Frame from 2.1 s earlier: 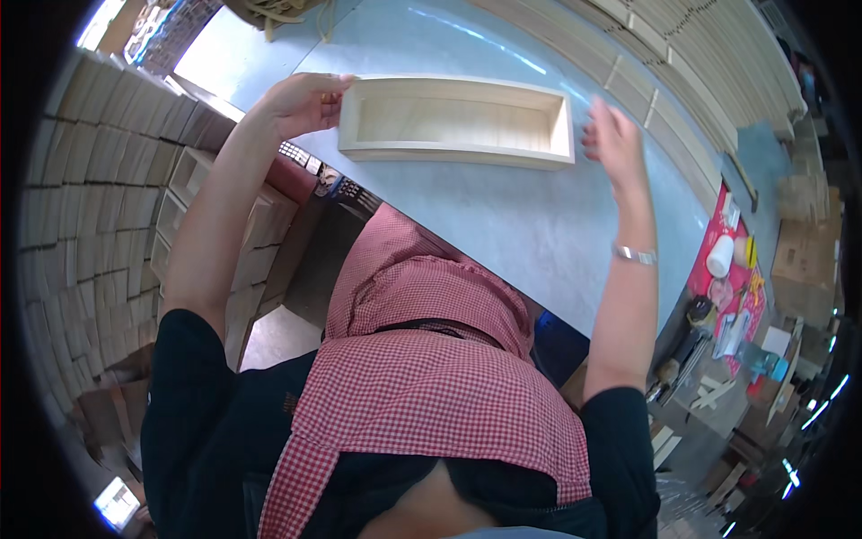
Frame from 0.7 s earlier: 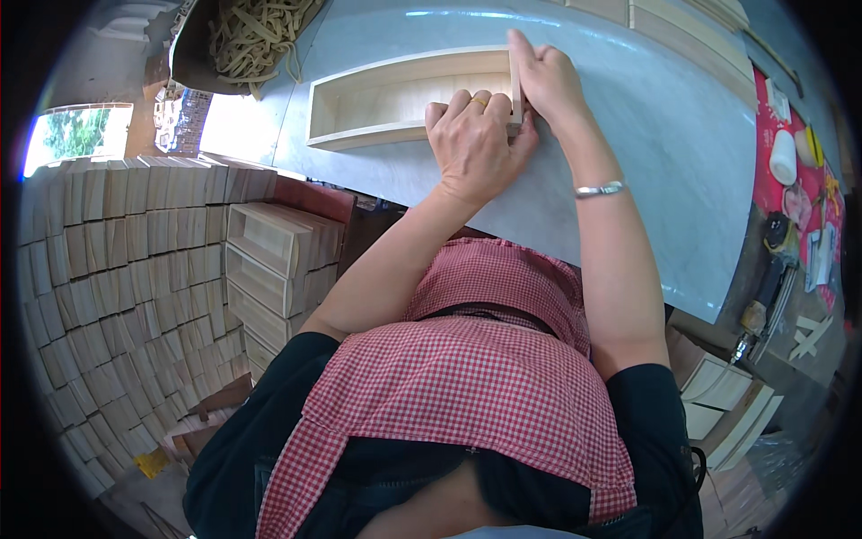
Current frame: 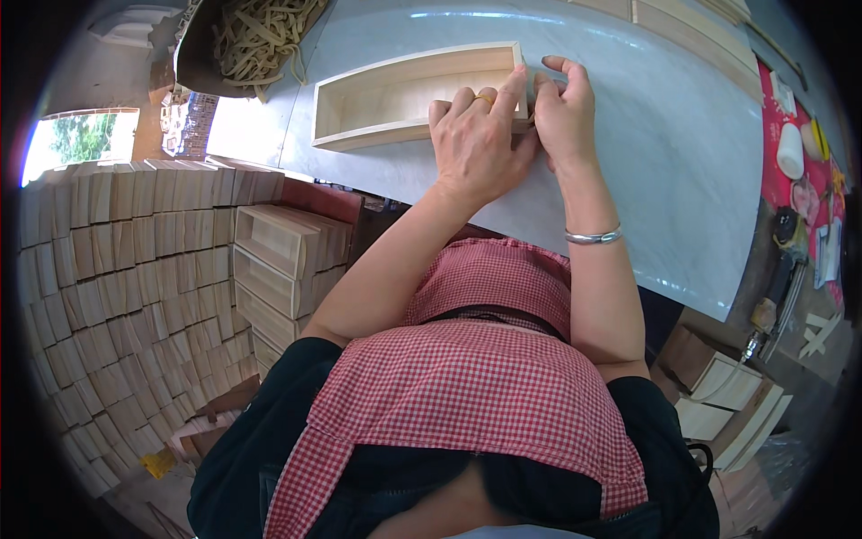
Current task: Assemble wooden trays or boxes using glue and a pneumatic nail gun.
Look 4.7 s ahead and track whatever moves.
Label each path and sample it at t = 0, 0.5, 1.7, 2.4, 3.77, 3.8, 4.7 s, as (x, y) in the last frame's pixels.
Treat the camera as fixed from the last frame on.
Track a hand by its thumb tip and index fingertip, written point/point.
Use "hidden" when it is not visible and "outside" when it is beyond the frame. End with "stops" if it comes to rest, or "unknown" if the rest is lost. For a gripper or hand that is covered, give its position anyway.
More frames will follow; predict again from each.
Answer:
rectangular wooden tray: (418, 94) (417, 98) (318, 29) (324, 34) stops
pneumatic nail gun: (781, 263) (781, 263) (811, 242) hidden hidden hidden hidden
left hand: (523, 126)/(520, 70) (524, 129)/(517, 77) (241, 8)/outside (241, 19)/outside (251, 11)/outside stops
right hand: (542, 82)/(545, 67) (540, 82)/(544, 67) (794, 238)/(811, 230) unknown

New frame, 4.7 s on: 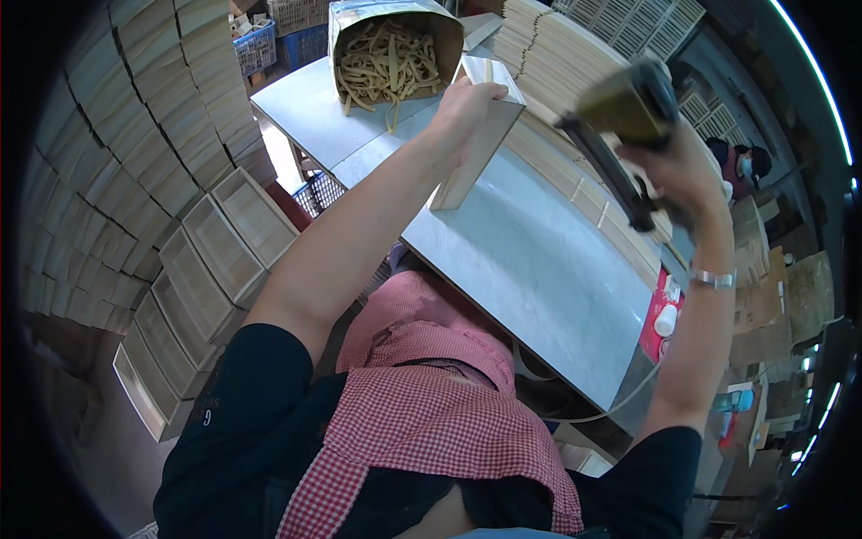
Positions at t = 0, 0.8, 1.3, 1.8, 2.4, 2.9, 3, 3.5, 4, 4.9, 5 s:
rectangular wooden tray: (481, 132) (449, 196) (458, 194) (326, 191) (163, 324) (169, 314) (171, 307) stops
pneumatic nail gun: (630, 128) (652, 384) (648, 371) stops
foldable wooden frame strip: (579, 195) (579, 195) (579, 195) (579, 195) (579, 195) (579, 195) (579, 195) (586, 173) (584, 192) (513, 209) (504, 209)
left hand: (500, 95)/(498, 94) (427, 250)/(425, 230) (414, 215)/(412, 203) (294, 234)/(294, 219) (163, 353)/(159, 347) (160, 346)/(159, 348) (157, 323)/(154, 325) (355, 177)/(358, 143) (455, 140)/(457, 140) (460, 180)/(450, 178) (463, 179)/(450, 177)
right hand: (625, 153)/(634, 130) (650, 396)/(661, 388) (606, 332)/(613, 325) (562, 296)/(564, 285) (509, 265)/(510, 250) (561, 248)/(568, 235) (601, 250)/(606, 237) (616, 282)/(622, 265) (645, 328)/(647, 316) (527, 254)/(533, 246) (508, 251)/(522, 247)

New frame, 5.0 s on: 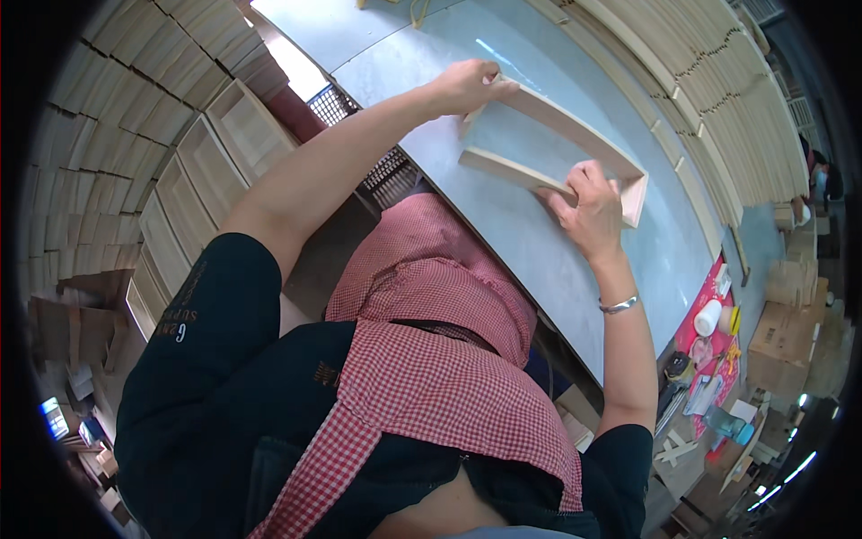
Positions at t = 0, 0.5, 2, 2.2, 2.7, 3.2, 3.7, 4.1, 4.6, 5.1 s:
foldable wooden frame strip: (555, 151) (553, 151) (543, 153) (523, 143) (550, 151) (560, 157) (564, 169) (549, 168) (554, 163) (559, 162)
tan rubber band: hidden hidden (412, 4) (423, 6) (541, 47) (489, 104) (527, 143) (588, 159) (541, 195) (548, 195)
left hand: (509, 89)/(493, 86) (510, 81)/(500, 88) (485, 166)/(503, 103) (485, 165)/(506, 105) (474, 161)/(500, 87) (475, 157)/(501, 94) (474, 155)/(498, 92) (456, 158)/(486, 87) (461, 160)/(484, 86) (460, 165)/(488, 89)
right hand: (553, 193)/(572, 192) (546, 182)/(566, 186) (442, 45)/(442, 31) (428, 33)/(434, 30) (547, 63)/(552, 68) (501, 136)/(508, 134) (475, 181)/(474, 174) (651, 257)/(653, 245) (640, 228)/(641, 189) (639, 221)/(655, 200)

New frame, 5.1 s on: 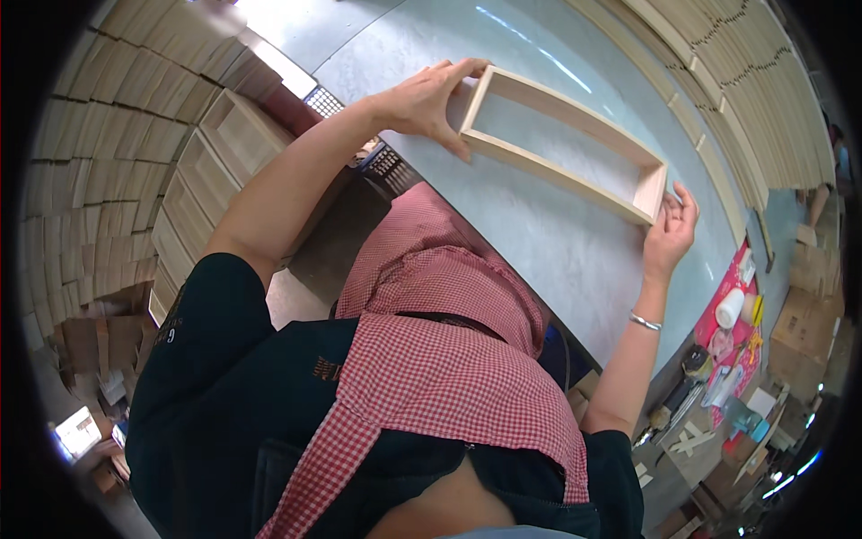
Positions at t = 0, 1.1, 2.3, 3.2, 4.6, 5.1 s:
white glue bottle with red nozzle: (729, 309) (729, 309) (728, 301) (694, 224) (587, 115) (638, 168)
left hand: (457, 155)/(481, 69) (489, 72)/(472, 97) (385, 95)/(386, 109) (432, 135)/(420, 156) (382, 153)/(385, 150) (389, 151)/(392, 149)
right hand: (656, 204)/(674, 182) (659, 210)/(663, 221) (719, 300)/(729, 318) (710, 247)/(705, 236) (580, 122)/(630, 105) (627, 172)/(675, 164)

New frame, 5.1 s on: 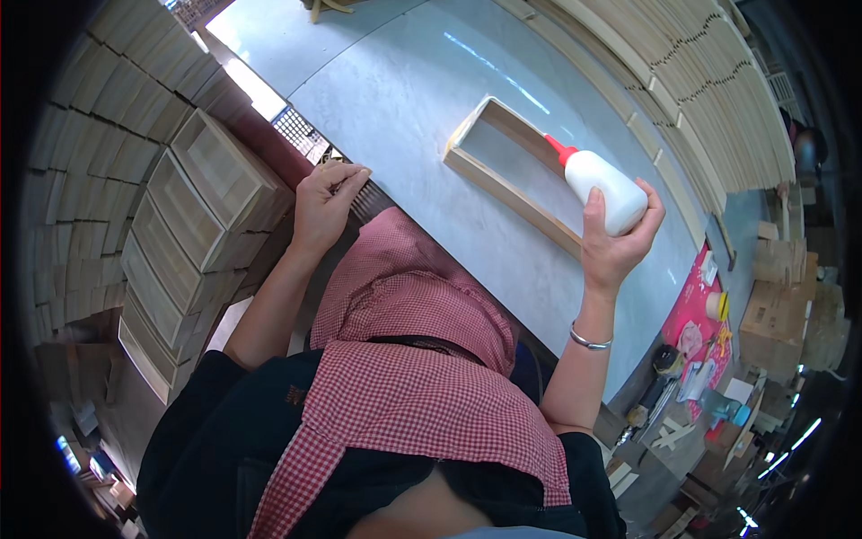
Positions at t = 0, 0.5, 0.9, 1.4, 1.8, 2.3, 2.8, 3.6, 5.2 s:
white glue bottle with red nozzle: (602, 189) (653, 251) (665, 275) (654, 315) (609, 282) (542, 215) (604, 279) (650, 325) (693, 314)
left hand: (364, 177)/(365, 174) (364, 173)/(366, 170) (364, 173)/(365, 171) (365, 171)/(366, 169) (372, 178)/(368, 178) (347, 178)/(347, 183) (360, 170)/(365, 171) (376, 165)/(378, 164) (362, 124)/(372, 122)
right hand: (591, 193)/(636, 183) (639, 249)/(677, 247) (654, 271)/(688, 273) (642, 316)/(679, 313) (602, 282)/(640, 270) (532, 218)/(584, 196) (596, 279)/(639, 269) (644, 326)/(672, 327) (586, 433)/(567, 443)

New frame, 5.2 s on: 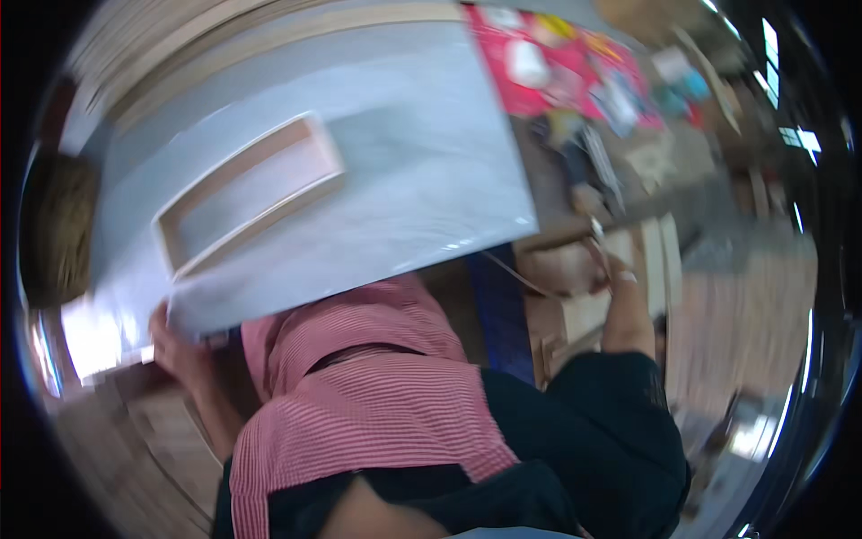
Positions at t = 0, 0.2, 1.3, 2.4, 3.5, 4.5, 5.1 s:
pneumatic nail gun: (574, 159) (574, 159) (574, 159) (574, 159) (574, 159) (574, 159) (582, 126)
foldable wooden frame strip: (246, 193) (246, 193) (246, 193) (246, 193) (255, 229) (259, 222) (265, 229)
flat wooden base panel: (587, 307) (595, 311) (214, 176) (216, 213) (233, 197) (244, 187) (245, 190)
left hand: (157, 325)/(165, 308) (166, 319)/(174, 304) (198, 294)/(187, 285) (188, 280)/(178, 271) (181, 283)/(175, 279) (220, 259)/(196, 249) (319, 174)/(292, 151)
right hand: (584, 239)/(584, 260) (599, 244)/(600, 263) (315, 169)/(248, 122) (308, 182)/(257, 145) (365, 169)/(364, 166) (464, 128)/(467, 103) (576, 146)/(592, 138)

